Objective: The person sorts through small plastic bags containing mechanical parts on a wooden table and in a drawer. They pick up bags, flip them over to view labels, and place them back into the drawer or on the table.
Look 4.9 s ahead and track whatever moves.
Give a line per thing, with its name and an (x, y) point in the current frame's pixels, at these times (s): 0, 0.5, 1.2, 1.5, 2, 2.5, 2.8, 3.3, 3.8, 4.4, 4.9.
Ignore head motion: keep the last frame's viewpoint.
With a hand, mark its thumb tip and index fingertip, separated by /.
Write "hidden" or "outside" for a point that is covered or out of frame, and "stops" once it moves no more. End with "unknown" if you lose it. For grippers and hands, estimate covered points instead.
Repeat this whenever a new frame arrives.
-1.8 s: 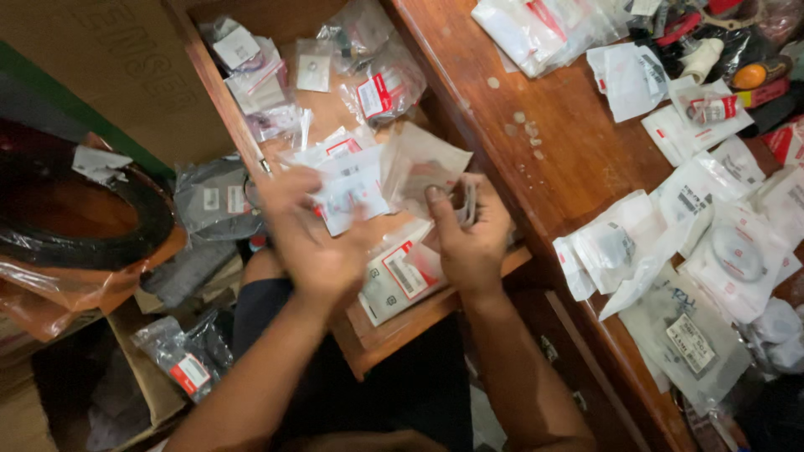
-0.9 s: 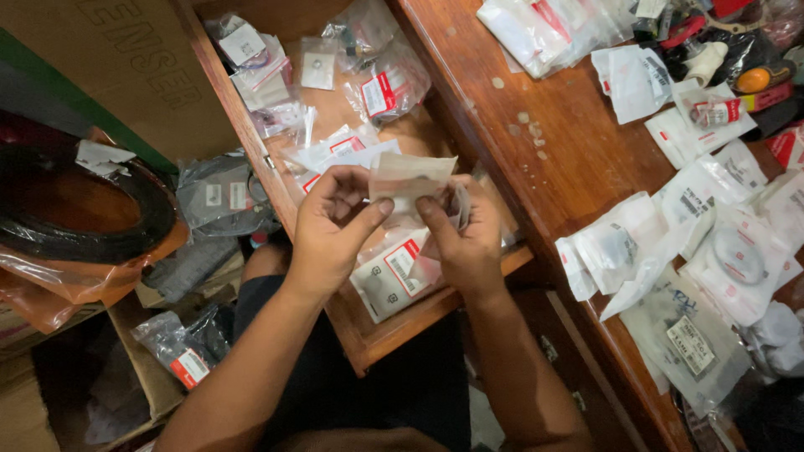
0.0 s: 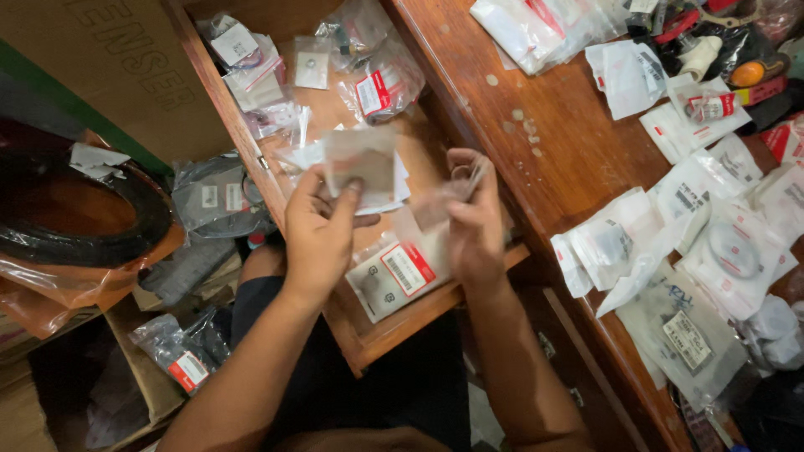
small translucent Honda bags with red labels: (361, 166) (374, 177) (370, 168) (388, 172) (394, 188) (398, 185) (403, 193) (405, 191) (413, 191) (389, 204) (394, 217)
left hand: (355, 186)/(355, 170) (367, 197)/(369, 171) (364, 184)/(364, 173) (374, 188)/(365, 183) (386, 200)/(387, 188) (384, 207)/(391, 191) (394, 206)/(395, 194) (390, 209)/(397, 197) (401, 213)/(403, 197) (365, 201)/(389, 175) (377, 207)/(400, 190)
right hand: (453, 208)/(456, 158) (466, 186)/(473, 139) (465, 181)/(436, 158) (437, 191)/(417, 146) (434, 198)/(418, 145) (416, 211)/(407, 178) (447, 205)/(419, 177) (419, 201)/(409, 188) (427, 200)/(427, 180) (399, 222)/(408, 195) (409, 211)/(418, 199)

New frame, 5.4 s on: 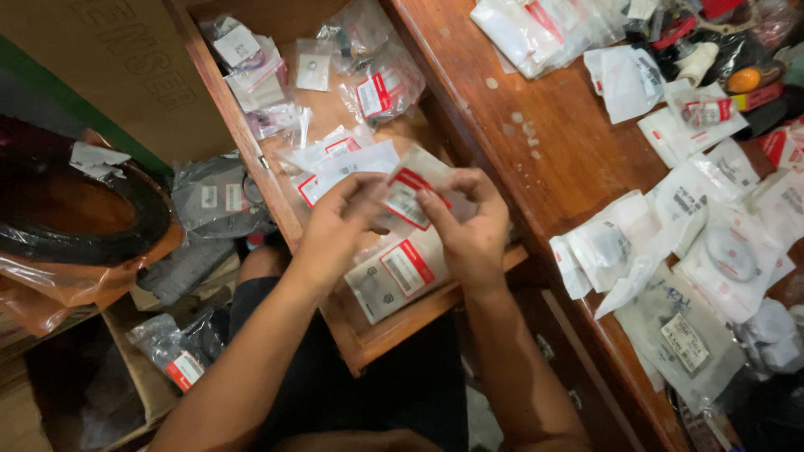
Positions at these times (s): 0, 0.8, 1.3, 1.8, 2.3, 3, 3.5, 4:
small translucent Honda bags with red labels: (411, 195) (380, 177) (388, 191) (380, 191) (398, 201) (389, 188) (347, 148) (372, 195)
left hand: (381, 195)/(387, 185) (364, 186)/(368, 168) (382, 199)/(376, 182) (372, 200)/(370, 182) (381, 215)/(378, 189) (378, 202)/(376, 168) (354, 172)/(362, 159) (361, 210)/(379, 193)
right hand: (420, 191)/(435, 187) (432, 179)/(421, 163) (422, 196)/(424, 182) (386, 222)/(387, 195) (413, 216)/(414, 194) (403, 209)/(403, 188) (373, 170)/(393, 99) (400, 211)/(397, 174)

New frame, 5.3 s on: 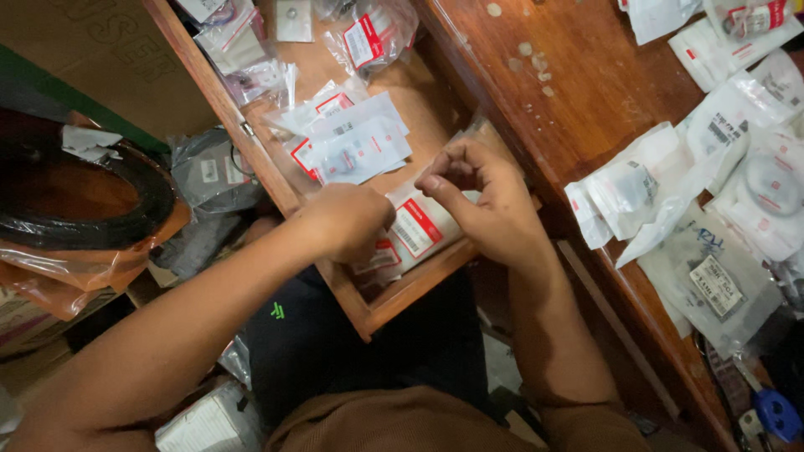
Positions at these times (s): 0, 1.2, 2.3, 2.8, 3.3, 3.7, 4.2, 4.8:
bunch of white Honda parts bags: (361, 144) (375, 138) (406, 91) (414, 98) (397, 99) (436, 121) (460, 119) (453, 126)
white parts bag with barcode and gasket: hidden hidden (379, 48) (399, 57) (369, 55) (359, 96) stops
left hand: (363, 247)/(380, 233) (344, 163)/(330, 113) (386, 158)/(386, 127) (383, 162)/(387, 130) (376, 169)/(376, 126) (375, 157)/(368, 122) (381, 165)/(366, 128) (382, 164)/(365, 126)
right hand: (427, 182)/(434, 172) (441, 154)/(444, 157) (402, 146)/(400, 114) (436, 130)/(415, 123) (433, 133)/(436, 134) (459, 129)/(456, 101) (500, 120)/(489, 85) (463, 133)/(453, 91)

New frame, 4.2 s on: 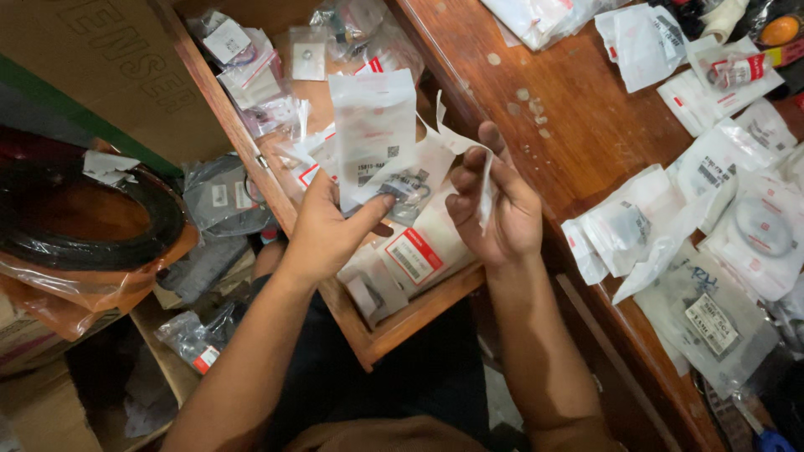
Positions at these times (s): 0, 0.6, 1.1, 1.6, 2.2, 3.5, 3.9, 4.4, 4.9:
bunch of white Honda parts bags: (462, 169) (456, 178) (483, 163) (445, 162) (465, 170) (472, 185) (478, 188) (476, 183) (472, 180)
white parts bag with barcode and gasket: (374, 136) (370, 136) (373, 139) (387, 164) (378, 151) (322, 187) (337, 193) (354, 213) (348, 219)
left hand: (387, 199)/(374, 164) (388, 199)/(373, 162) (380, 192)/(374, 167) (394, 204)/(394, 169) (354, 175)/(375, 167) (327, 166)/(318, 148) (333, 182)/(330, 169) (340, 203)/(354, 184) (319, 162)/(314, 142)
right hand: (501, 160)/(491, 128) (466, 171)/(457, 131) (504, 157)/(486, 145) (458, 169)/(449, 155) (474, 158)/(487, 130) (490, 179)/(497, 148) (494, 175)/(500, 154) (495, 174)/(504, 147) (494, 172)/(500, 145)

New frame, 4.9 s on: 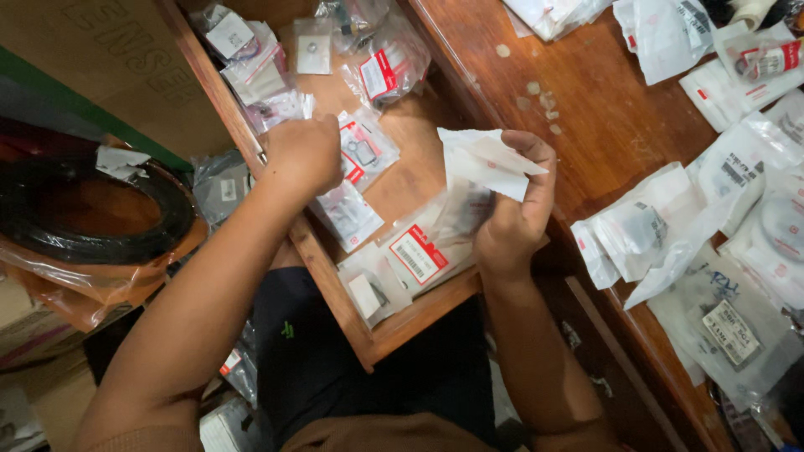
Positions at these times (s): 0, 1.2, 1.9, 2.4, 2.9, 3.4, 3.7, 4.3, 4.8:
bunch of white Honda parts bags: (480, 176) (478, 172) (485, 173) (486, 172) (467, 173) (453, 174) (439, 168) (430, 174) (427, 186)
clear bag with red label and square gasket: (362, 148) (363, 94) (294, 98) (364, 178) (360, 201) stops
left hand: (327, 157)/(321, 137) (363, 91)/(359, 89) (289, 101)/(285, 81) (363, 166)/(367, 155) (415, 213)/(419, 171) (424, 207)/(426, 191) (415, 201)/(425, 165) (424, 230)/(422, 183) (417, 217)/(427, 196)
right hand: (504, 168)/(510, 139) (501, 163)/(507, 136) (507, 168)/(513, 138) (510, 166)/(515, 137) (491, 167)/(492, 148) (483, 151)/(466, 147) (478, 146)/(456, 134) (469, 158)/(460, 125) (436, 170)/(429, 163)

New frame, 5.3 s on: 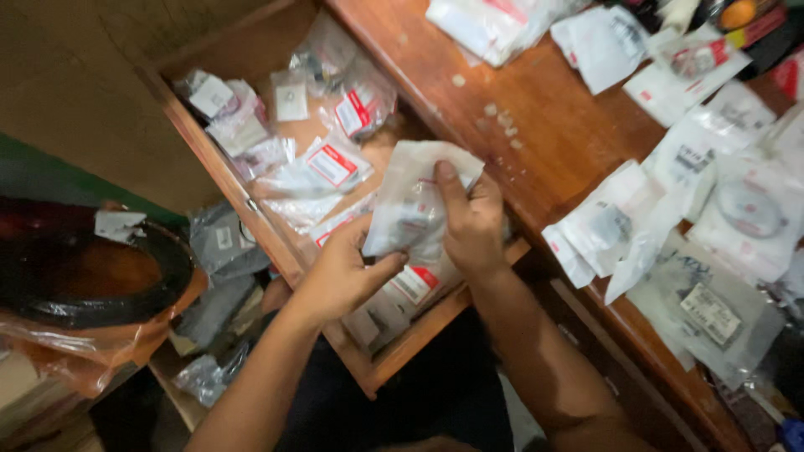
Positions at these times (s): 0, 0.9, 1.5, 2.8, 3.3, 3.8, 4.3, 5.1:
bunch of white Honda parts bags: (418, 201) (384, 194) (511, 195) (428, 185) (483, 220) (479, 219) (430, 205) (434, 201)
clear Honda bags with black gaskets: (317, 172) (317, 172) (317, 172) (317, 172) (333, 170) (320, 149) (373, 184) (363, 183)
left hand: (406, 260)/(413, 223) (354, 198)/(363, 188) (347, 200)/(360, 192) (352, 175)/(369, 141) (345, 198)/(322, 151) (302, 135)/(312, 139) (336, 165)/(367, 160) (329, 195)/(337, 170)
right hand: (445, 167)/(424, 164) (415, 176)/(414, 171) (500, 155)/(474, 166) (458, 161)/(456, 134) (527, 164)/(460, 164) (533, 157)/(450, 164) (408, 188)/(413, 185) (427, 183)/(426, 180)

